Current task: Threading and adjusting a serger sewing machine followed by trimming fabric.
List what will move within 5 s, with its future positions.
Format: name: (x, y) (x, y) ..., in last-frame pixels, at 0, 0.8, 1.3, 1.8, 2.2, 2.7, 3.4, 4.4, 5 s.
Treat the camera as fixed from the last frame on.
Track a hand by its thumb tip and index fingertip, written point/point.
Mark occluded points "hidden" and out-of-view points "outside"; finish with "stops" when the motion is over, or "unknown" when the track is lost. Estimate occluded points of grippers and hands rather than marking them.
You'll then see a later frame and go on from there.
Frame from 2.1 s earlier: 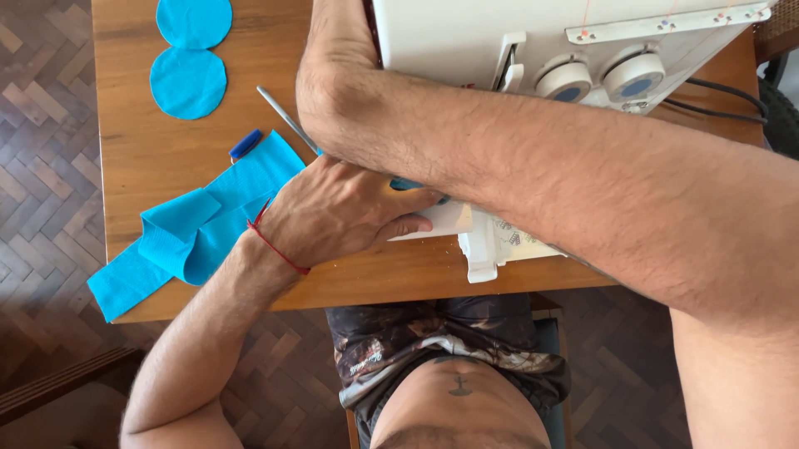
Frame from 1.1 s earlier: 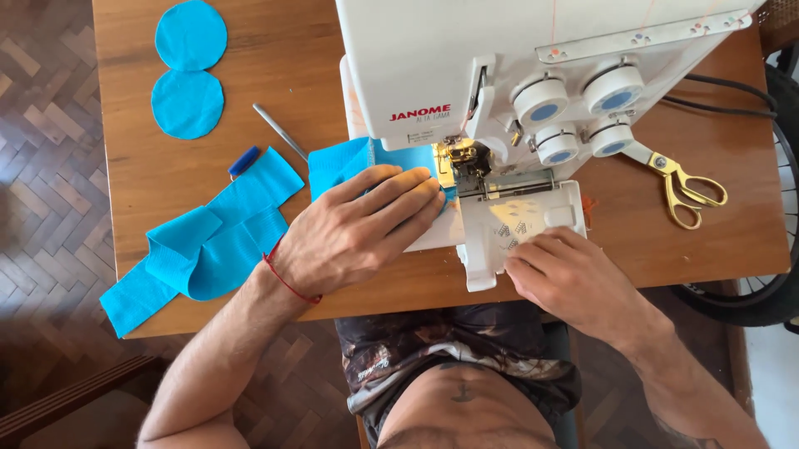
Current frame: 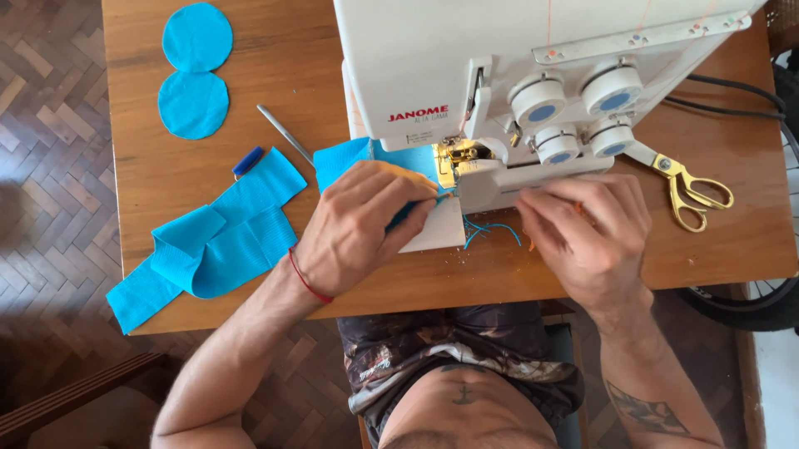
left hand: (432, 202)/(431, 198) (430, 229)/(439, 209) (417, 253)/(432, 203) (423, 257)/(428, 197) (432, 254)/(430, 188) (420, 233)/(433, 192) (418, 213)/(431, 189) (413, 211)/(431, 191) (414, 208)/(431, 183)
right hand: (523, 188)/(528, 197) (459, 233)/(448, 213) (430, 245)/(440, 210) (418, 249)/(442, 206) (415, 247)/(443, 199) (419, 249)/(448, 197) (417, 252)/(448, 199) (428, 268)/(458, 217) (429, 275)/(461, 219)

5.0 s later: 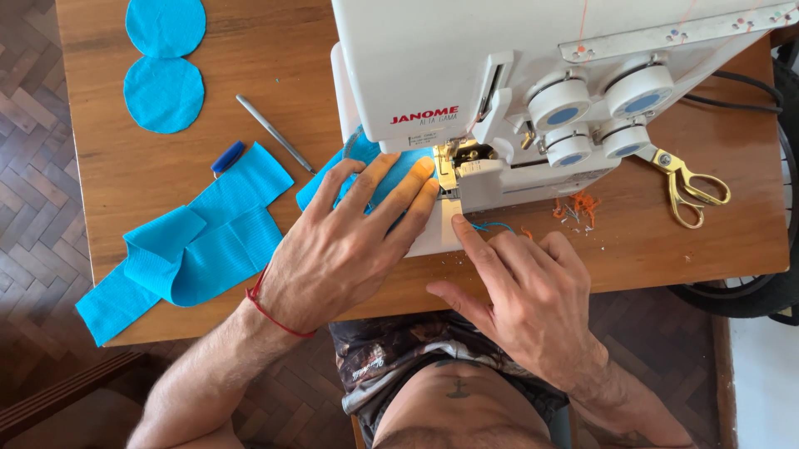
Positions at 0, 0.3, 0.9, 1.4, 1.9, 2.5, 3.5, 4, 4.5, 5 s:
blue fabric pouch with round base: (372, 177) (371, 174) (373, 162) (367, 154) (362, 146) (338, 154) (345, 222) (336, 202) (349, 204) (349, 214)
gold-handled scissors: (673, 171) (673, 171) (673, 171) (673, 171) (673, 171) (667, 168) (692, 183) (652, 310) (425, 304) (411, 258)
left hand: (410, 213)/(428, 186) (410, 212)/(427, 180) (409, 186)/(422, 166) (410, 173)/(411, 161) (409, 166)/(405, 153) (383, 176)/(369, 148) (373, 101)/(363, 110) (212, 67)/(231, 81) (329, 129)/(300, 146) (341, 142)/(299, 159)
right hand: (426, 282)/(459, 223) (426, 285)/(459, 224) (431, 291)/(464, 229) (430, 296)/(463, 232) (449, 297)/(487, 230) (661, 192)/(676, 184) (697, 228)/(736, 188) (631, 325)/(609, 331) (501, 342)/(432, 347) (480, 258)/(403, 284)

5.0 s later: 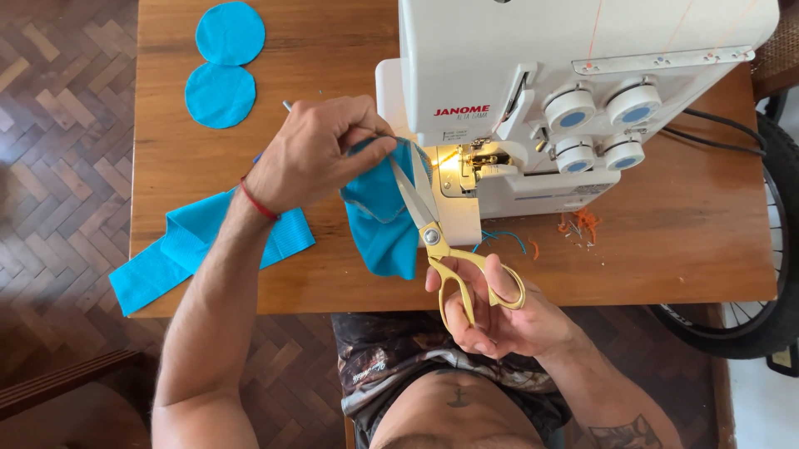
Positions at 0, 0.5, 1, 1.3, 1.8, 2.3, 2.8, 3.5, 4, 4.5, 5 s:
blue fabric pouch with round base: (385, 202) (385, 205) (388, 208) (388, 208) (388, 208) (388, 208) (384, 215) (329, 259) (327, 367) (358, 411) (408, 373)
gold-handled scissors: (436, 244) (434, 245) (417, 219) (412, 219) (486, 277) (466, 243) (459, 230) (697, 250) (682, 191) (676, 217) (676, 217)
orange thread offcut: (397, 137) (384, 136) (374, 148) (367, 152) (356, 118) (346, 86) stops
left hand: (384, 141)/(348, 151) (379, 134)/(341, 73) (386, 152)/(343, 130) (381, 157)/(344, 145) (266, 8)/(281, 32) (405, 144)/(364, 145) (399, 148)/(395, 157) (311, 195)/(309, 170) (283, 266)/(302, 255) (287, 308)/(306, 296) (298, 355)/(323, 285)
right hand: (495, 254)/(422, 275) (484, 260)/(424, 293) (459, 250)/(407, 266) (449, 258)/(407, 268) (534, 327)/(484, 329) (500, 261)/(461, 282) (488, 246)/(458, 270) (661, 272)/(678, 257) (670, 230)/(688, 208) (547, 345)/(524, 323) (511, 351)/(505, 362)

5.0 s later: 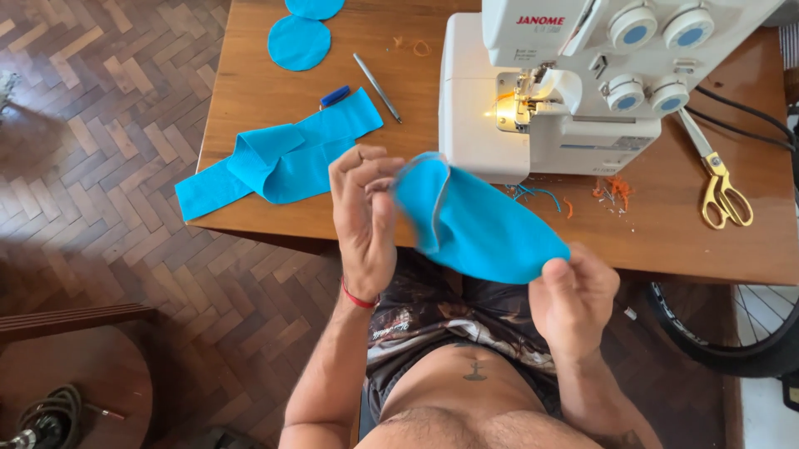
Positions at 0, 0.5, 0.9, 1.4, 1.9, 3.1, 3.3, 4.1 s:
blue fabric pouch with round base: (474, 224) (457, 233) (449, 220) (421, 213) (371, 301) (417, 242) (427, 238) (414, 238)
left hand: (382, 197)/(402, 158) (414, 236)/(426, 232) (392, 230)/(405, 235) (339, 211)/(349, 203) (397, 286)/(363, 272) (331, 336)/(361, 173) (356, 279)/(370, 180) (324, 253)/(336, 233)
right hand: (551, 264)/(542, 279) (480, 312)/(494, 309) (503, 248)/(481, 236) (466, 232)/(441, 163) (427, 239)/(416, 224) (455, 251)/(455, 245) (456, 248)/(454, 245) (421, 248)/(408, 253)

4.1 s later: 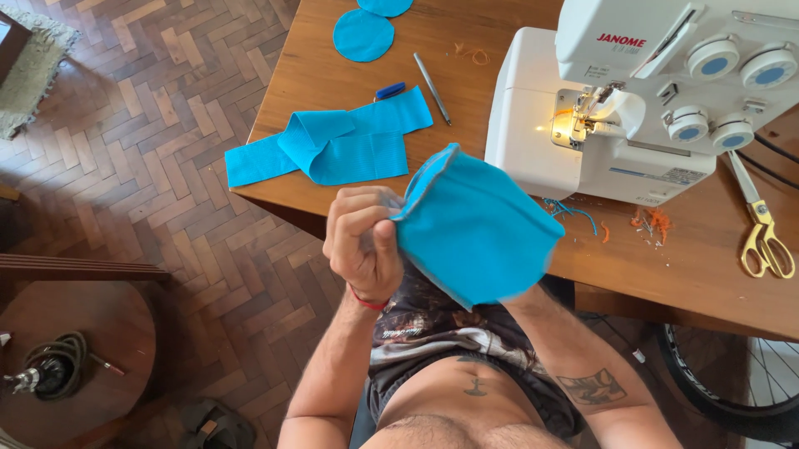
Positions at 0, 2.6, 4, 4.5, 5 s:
blue fabric pouch with round base: (474, 227) hidden (450, 2) stops
blue ribbed fabric strip: (340, 148) (340, 148) (372, 153) (537, 165) (526, 172)
left hand: (389, 226)/(397, 211) (333, 166)/(307, 151) (271, 170)/(233, 176) (517, 198)/(526, 168) (571, 237)/(552, 204)
right hand: (463, 245)/(448, 248) (356, 60)/(327, 17) (478, 147)/(492, 133) (570, 166)/(533, 156) (546, 167)/(525, 154)

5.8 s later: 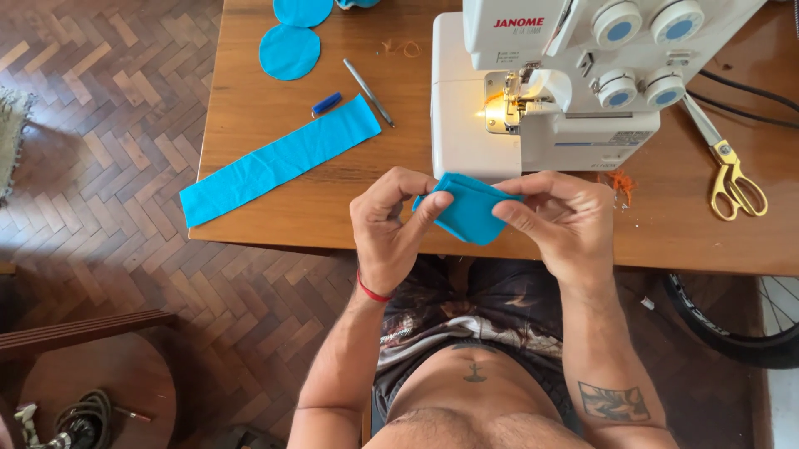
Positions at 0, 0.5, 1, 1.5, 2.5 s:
blue ribbed fabric strip: (472, 208) (471, 215) (466, 212) (477, 157) (472, 157)
left hand: (450, 193)/(442, 193) (457, 199)/(455, 204) (451, 181)/(453, 177) (498, 126)/(493, 117) (496, 132)/(493, 123)
right hand: (482, 208)/(493, 188) (496, 207)/(509, 194) (501, 201)/(512, 186) (510, 181)/(530, 164) (518, 168)/(504, 172)

